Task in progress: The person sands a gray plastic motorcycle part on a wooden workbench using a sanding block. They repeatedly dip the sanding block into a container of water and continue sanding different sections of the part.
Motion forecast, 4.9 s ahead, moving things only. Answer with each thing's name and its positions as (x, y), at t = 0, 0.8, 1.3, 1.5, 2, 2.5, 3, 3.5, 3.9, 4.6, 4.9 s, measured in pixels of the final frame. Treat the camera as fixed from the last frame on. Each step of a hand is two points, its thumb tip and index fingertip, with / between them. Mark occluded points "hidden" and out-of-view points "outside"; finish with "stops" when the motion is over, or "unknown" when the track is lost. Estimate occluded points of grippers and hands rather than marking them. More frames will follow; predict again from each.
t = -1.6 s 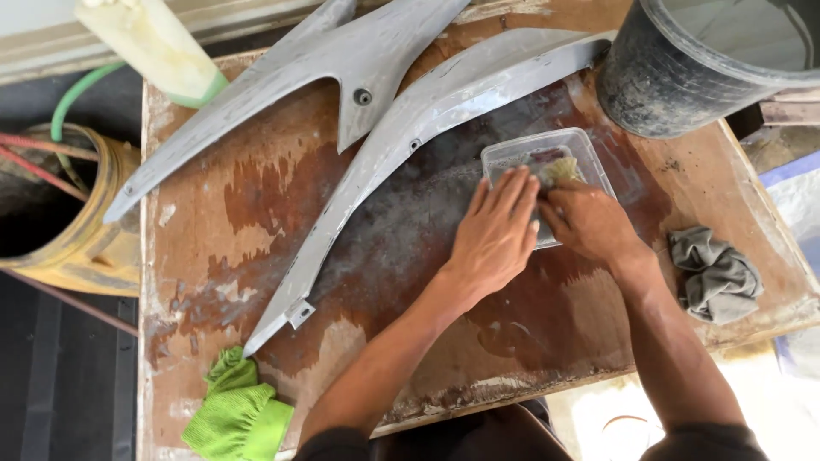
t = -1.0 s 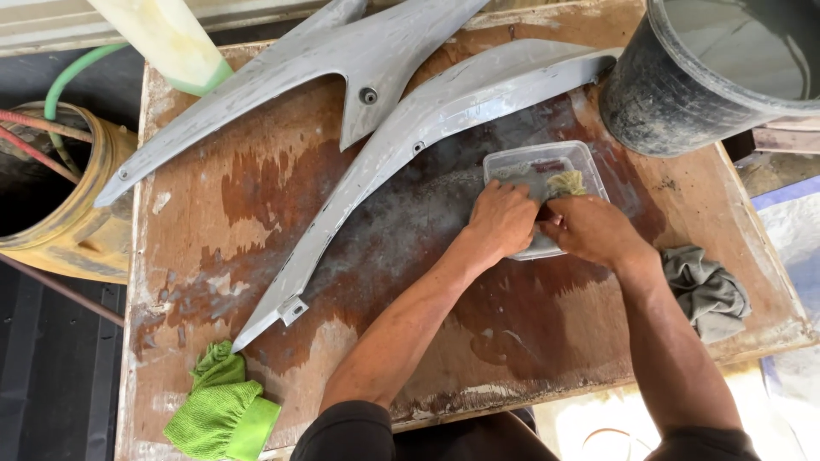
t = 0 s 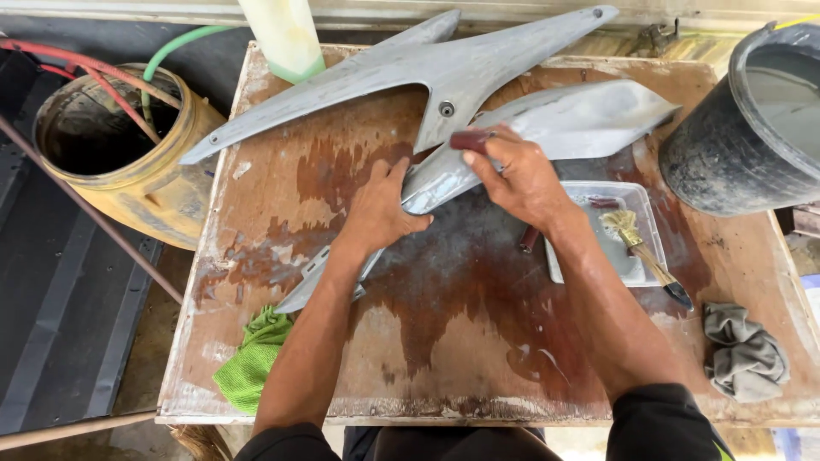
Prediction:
long gray plastic fairing with slotted tabs: (464, 164) (480, 174) (479, 176) (470, 178) (480, 182) (487, 181) (477, 184) (473, 176) (476, 179) (476, 181) (475, 174)
maroon sanding block: (470, 141) (515, 144) (446, 194) (473, 173) (482, 169) (426, 207) (376, 245) (339, 270) (320, 278) (314, 283) (322, 278)
left hand: (429, 225)/(406, 163) (452, 221)/(429, 155) (388, 192)/(394, 203) (386, 197)/(388, 203) (368, 208)/(368, 226) (349, 230)/(365, 231) (345, 229)/(361, 224) (339, 227)/(360, 222) (340, 229)/(360, 220) (341, 232)/(358, 227) (347, 232)/(363, 227)
right hand: (463, 156)/(459, 152) (504, 160)/(508, 158) (440, 212)/(438, 196) (464, 183)/(465, 177) (474, 181)/(474, 175) (419, 213)/(417, 203) (372, 250)/(374, 245) (339, 278)/(339, 268) (322, 286)/(317, 276) (315, 289)/(302, 278) (323, 284)/(320, 276)

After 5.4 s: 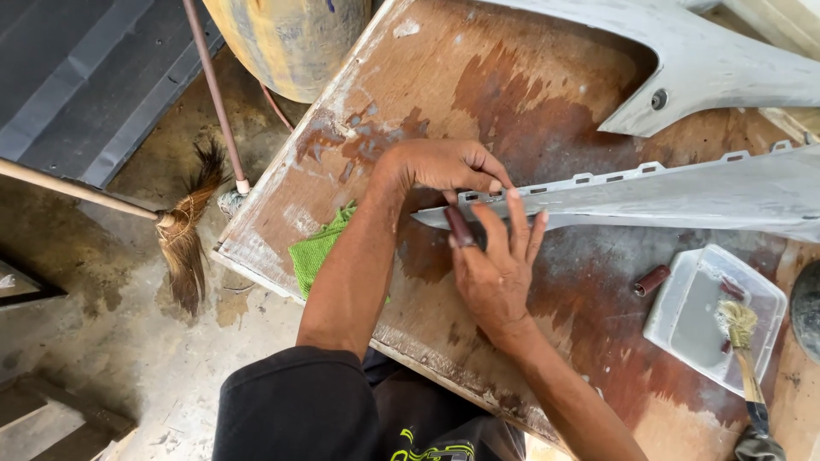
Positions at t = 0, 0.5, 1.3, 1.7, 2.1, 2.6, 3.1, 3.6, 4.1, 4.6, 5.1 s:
long gray plastic fairing with slotted tabs: (641, 199) (627, 192) (628, 194) (628, 190) (629, 190) (627, 186) (628, 188) (647, 206) (666, 227) (666, 233) (669, 241)
maroon sanding block: (459, 225) (429, 238) (452, 248) (469, 245) (480, 239) (515, 237) (574, 219) (588, 219) (547, 234) (516, 239) (643, 245)
left hand: (493, 188)/(508, 191) (487, 193)/(506, 198) (493, 202)/(510, 202) (492, 194)/(503, 202) (490, 192)/(501, 201) (487, 190)/(499, 199) (490, 196)/(500, 202) (498, 197)/(509, 204) (509, 204)/(515, 212) (514, 208)/(519, 215) (519, 210)/(521, 214)
right hand: (453, 233)/(458, 222) (431, 243)/(420, 224) (463, 250)/(444, 240) (466, 250)/(465, 234) (476, 245)/(478, 235) (508, 240)/(508, 219) (559, 228)/(565, 208) (574, 224)/(573, 238) (540, 237)/(537, 244) (510, 242)/(511, 244) (630, 248)/(630, 242)

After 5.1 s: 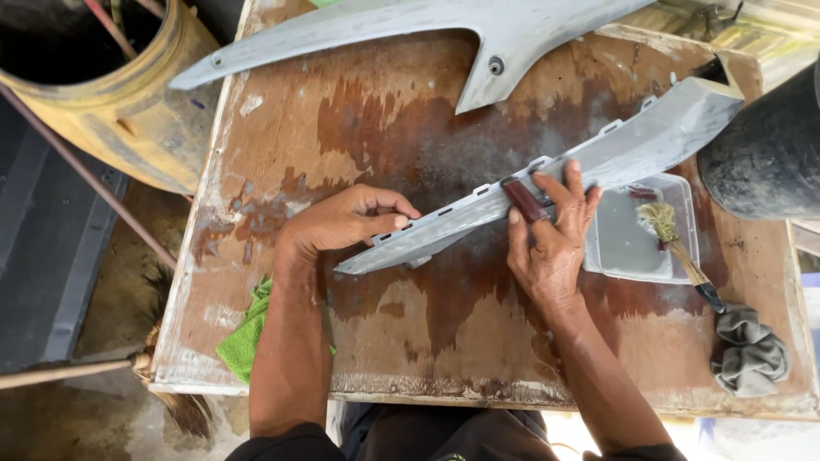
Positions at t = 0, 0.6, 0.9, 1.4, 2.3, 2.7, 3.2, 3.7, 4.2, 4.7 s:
long gray plastic fairing with slotted tabs: (538, 187) (557, 178) (555, 176) (558, 165) (560, 161) (555, 159) (554, 157) (541, 161) (537, 164) (534, 160)
maroon sanding block: (521, 200) (515, 198) (511, 198) (505, 195) (545, 170) (537, 175) (526, 185) (565, 165) (593, 142) (655, 94)
left hand: (405, 223)/(414, 223) (460, 213)/(459, 213) (482, 196)/(478, 201) (476, 184)/(467, 193) (471, 182)/(459, 192) (466, 177)/(452, 190) (463, 174)/(451, 187) (451, 175)/(442, 186) (444, 172)/(431, 189) (440, 169)/(426, 186)
right hand: (512, 208)/(512, 202) (508, 207)/(509, 205) (504, 206)/(504, 206) (499, 205)/(496, 193) (540, 178)/(537, 184) (530, 186)/(526, 183) (519, 197)/(519, 193) (556, 179)/(554, 184) (586, 152)/(580, 169) (648, 104)/(639, 131)

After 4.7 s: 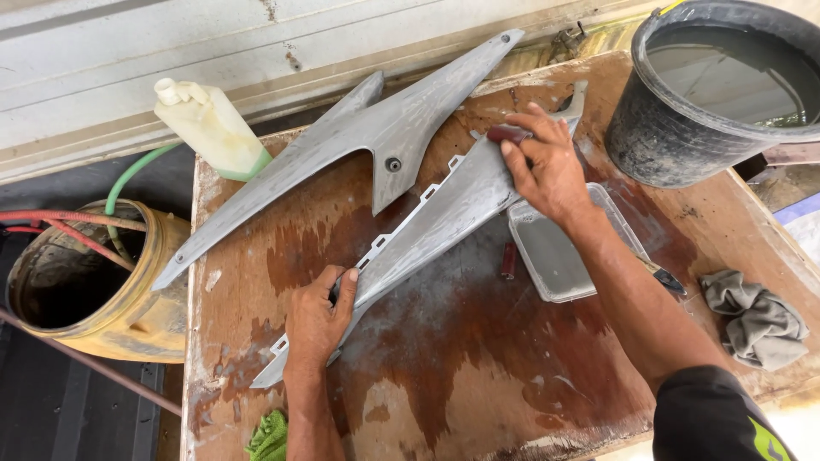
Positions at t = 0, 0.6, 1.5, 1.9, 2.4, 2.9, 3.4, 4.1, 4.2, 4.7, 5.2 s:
long gray plastic fairing with slotted tabs: (430, 229) (431, 229) (427, 227) (424, 223) (414, 226) (398, 229) (397, 233) (401, 234) (398, 232) (406, 231) (388, 225)
maroon sanding block: (506, 136) (501, 133) (483, 162) (476, 189) (432, 232) (392, 264) (375, 278) (420, 236) (473, 189) (482, 173) (465, 179)
left hand: (351, 272)/(350, 289) (349, 274)/(348, 289) (347, 270)/(345, 284) (343, 269)/(344, 281) (337, 270)/(339, 281) (332, 268)/(333, 283) (326, 268)/(329, 284) (328, 269)/(332, 281) (328, 269)/(334, 278) (333, 268)/(339, 276) (297, 276)/(304, 295)
right hand: (503, 146)/(513, 166) (498, 143)/(509, 161) (479, 171)/(488, 194) (472, 200)/(467, 192) (428, 243)/(419, 220) (391, 279)/(380, 259) (372, 287)/(365, 271) (416, 248)/(409, 229) (469, 201)/(464, 183) (474, 190)/(467, 174) (462, 196)/(453, 171)

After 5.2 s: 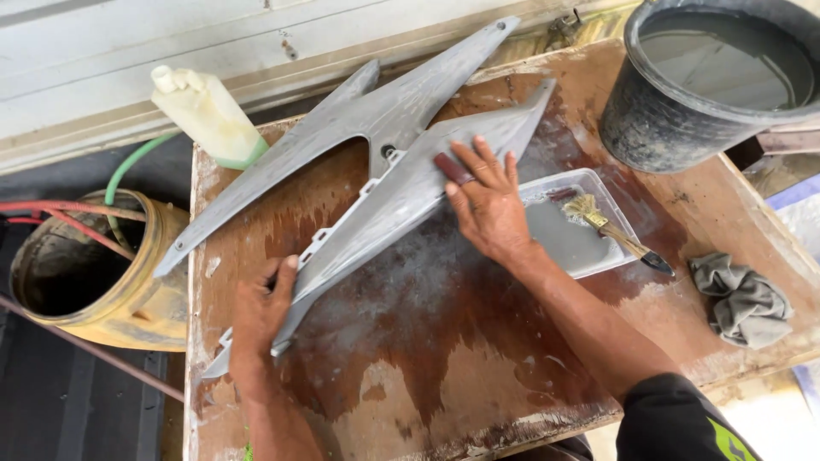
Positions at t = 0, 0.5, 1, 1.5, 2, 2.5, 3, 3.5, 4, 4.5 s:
long gray plastic fairing with slotted tabs: (378, 215) (382, 198) (361, 218) (362, 221) (362, 220) (361, 219) (356, 222) (353, 225) (353, 233) (350, 235)
maroon sanding block: (451, 169) (422, 158) (408, 191) (463, 166) (485, 159) (429, 191) (409, 206) (431, 180) (426, 186) (392, 218)
left hand: (288, 263)/(295, 282) (299, 233)/(303, 239) (342, 195)/(327, 224) (335, 201)/(322, 237) (333, 196)/(319, 235) (335, 196)/(323, 232) (339, 200)/(322, 238) (338, 201)/(322, 243) stops
right hand: (448, 185)/(440, 161) (420, 174)/(416, 161) (408, 208)/(401, 188) (458, 182)/(452, 164) (476, 175)/(473, 165) (421, 207)/(414, 188) (405, 220)/(394, 198) (430, 193)/(419, 178) (422, 201)/(417, 195) (386, 233)/(383, 222)

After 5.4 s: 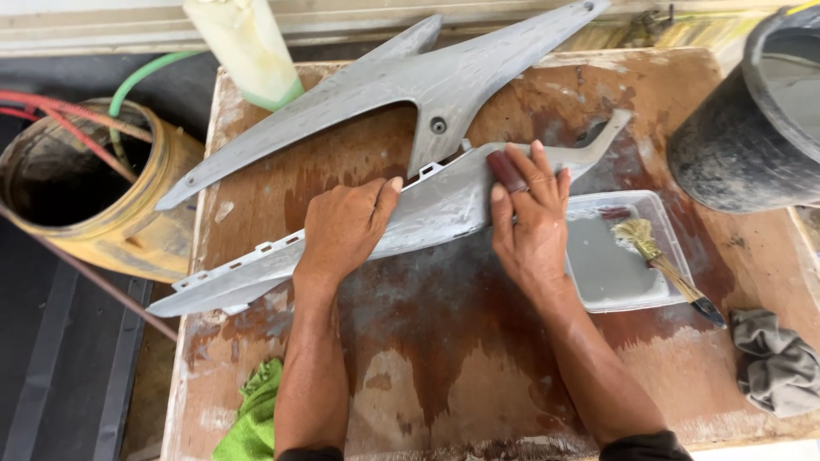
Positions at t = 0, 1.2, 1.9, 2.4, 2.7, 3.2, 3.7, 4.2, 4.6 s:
long gray plastic fairing with slotted tabs: (401, 219) (400, 213) (408, 206) (414, 199) (423, 197) (409, 195) stops
maroon sanding block: (505, 170) (481, 186) (545, 163) (550, 158) (548, 159) (553, 157) (534, 169) (584, 154) (547, 162)
left hand: (394, 181)/(375, 221) (383, 174)/(370, 217) (394, 175)/(371, 205) (392, 169)/(400, 156) (477, 234)/(442, 141) (435, 242)/(410, 152) stops
right hand: (495, 187)/(490, 188) (475, 201)/(466, 179) (538, 179)/(533, 158) (538, 174)/(532, 159) (535, 176)/(530, 164) (542, 174)/(535, 180) (525, 185)/(520, 169) (571, 171)/(569, 153) (539, 176)/(529, 173)

